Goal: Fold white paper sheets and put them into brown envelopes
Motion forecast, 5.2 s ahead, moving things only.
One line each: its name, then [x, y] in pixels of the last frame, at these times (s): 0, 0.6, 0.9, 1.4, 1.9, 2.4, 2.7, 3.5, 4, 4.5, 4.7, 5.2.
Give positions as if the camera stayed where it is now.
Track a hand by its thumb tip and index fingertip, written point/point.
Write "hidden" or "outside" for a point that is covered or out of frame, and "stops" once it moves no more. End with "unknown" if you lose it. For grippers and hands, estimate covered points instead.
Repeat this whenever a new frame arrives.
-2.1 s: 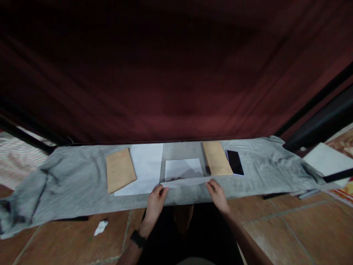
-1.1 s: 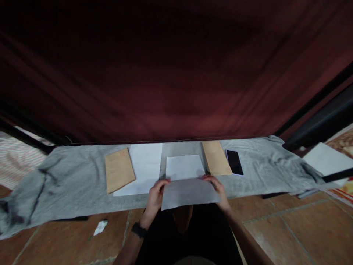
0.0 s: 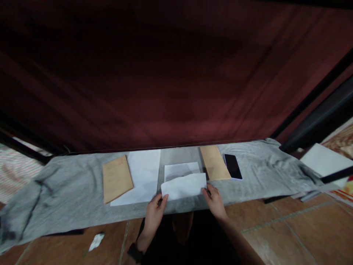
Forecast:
left hand: [167, 196]/[168, 198] [166, 182]/[165, 183] [165, 179]/[164, 179] [166, 177]/[165, 177] [166, 176]/[165, 173] [181, 178]/[179, 169] [178, 178]/[178, 169] [180, 178]/[178, 169] [176, 184]/[172, 174] [183, 179]/[183, 169] [179, 177]/[178, 167] [178, 188]/[174, 177]
right hand: [203, 190]/[202, 186] [200, 181]/[199, 174] [197, 178]/[197, 176] [191, 180]/[191, 172] [183, 180]/[184, 170] [188, 178]/[188, 169] [183, 173]/[183, 166] [190, 175]/[194, 166] stops

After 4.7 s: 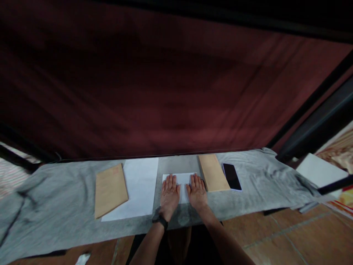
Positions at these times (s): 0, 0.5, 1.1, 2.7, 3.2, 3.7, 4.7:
white paper sheet: [181, 189] [181, 188] [181, 188] [182, 188] [181, 186] [179, 182] [181, 191]
left hand: [177, 187]/[176, 177] [176, 199]/[172, 188] [176, 200]/[172, 187] [167, 195]/[164, 192] [169, 191]/[169, 194] [191, 202]/[189, 186] [167, 198]/[165, 185]
right hand: [189, 186]/[192, 176] [190, 186]/[193, 176] [185, 200]/[188, 188] [193, 206]/[197, 192] [194, 205]/[197, 191] [183, 201]/[184, 185] [194, 197]/[192, 186]

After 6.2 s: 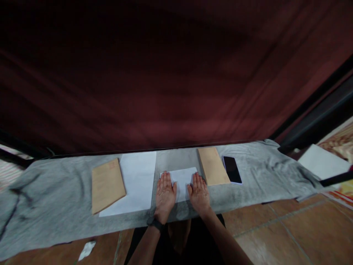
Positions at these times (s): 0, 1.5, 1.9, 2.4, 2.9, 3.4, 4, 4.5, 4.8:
left hand: [174, 184]/[168, 174] [175, 197]/[171, 184] [193, 186]/[191, 175] [176, 185]/[172, 174] [176, 185]/[172, 174] [175, 190]/[165, 180] [171, 206]/[163, 193] [170, 205]/[163, 193] [166, 182]/[167, 173]
right hand: [190, 186]/[194, 175] [193, 204]/[197, 189] [194, 204]/[197, 190] [190, 196]/[191, 184] [185, 182]/[188, 171] [186, 182]/[190, 171] [186, 182]/[191, 171] [191, 205]/[195, 190] [192, 206]/[196, 192]

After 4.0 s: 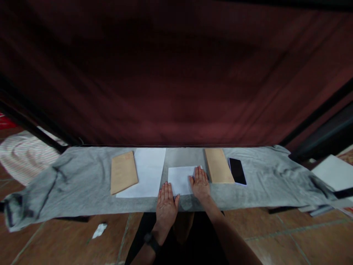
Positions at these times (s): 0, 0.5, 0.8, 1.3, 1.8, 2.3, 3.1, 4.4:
left hand: [177, 196]/[171, 185] [176, 196]/[171, 185] [173, 176]/[175, 168] [176, 172]/[177, 171] [172, 184]/[170, 186] [174, 189]/[172, 189] [177, 201]/[176, 187] [188, 175]/[188, 167]
right hand: [192, 178]/[197, 168] [196, 198]/[200, 185] [196, 200]/[200, 186] [197, 200]/[200, 187] [201, 199]/[199, 184] [200, 199]/[191, 186] stops

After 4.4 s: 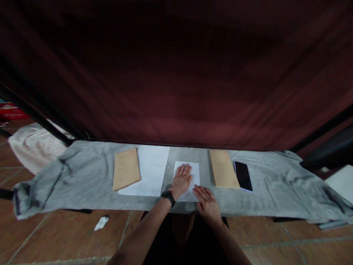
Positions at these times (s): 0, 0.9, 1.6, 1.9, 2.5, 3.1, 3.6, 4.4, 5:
white paper sheet: [186, 181] [185, 181] [186, 179] [194, 169] [188, 178] stops
left hand: [191, 176]/[191, 167] [193, 197]/[195, 185] [173, 201]/[169, 185] [170, 185]/[169, 178] [175, 188]/[172, 183] [174, 189]/[172, 178] [187, 190]/[189, 184] [183, 181]/[181, 170] [183, 181]/[182, 170]
right hand: [201, 203]/[192, 190] [200, 203]/[192, 190] [201, 197]/[195, 188] [206, 185]/[201, 184] [204, 191]/[205, 191] [198, 193]/[194, 185] [188, 194]/[185, 182] [193, 190]/[195, 179] [191, 178]/[191, 169]

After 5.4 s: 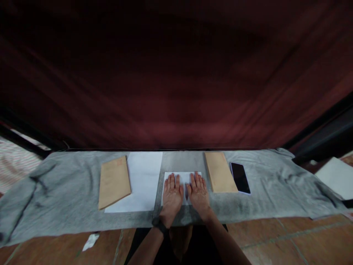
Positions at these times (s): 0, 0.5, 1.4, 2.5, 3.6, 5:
left hand: [180, 187]/[179, 176] [176, 185]/[171, 174] [179, 205]/[180, 190] [184, 190]/[180, 176] [183, 206]/[182, 190] [184, 209]/[184, 193]
right hand: [189, 186]/[191, 175] [189, 186]/[195, 174] [189, 209]/[190, 194] [193, 218]/[191, 203] [193, 218]/[192, 202] [191, 206]/[190, 194]

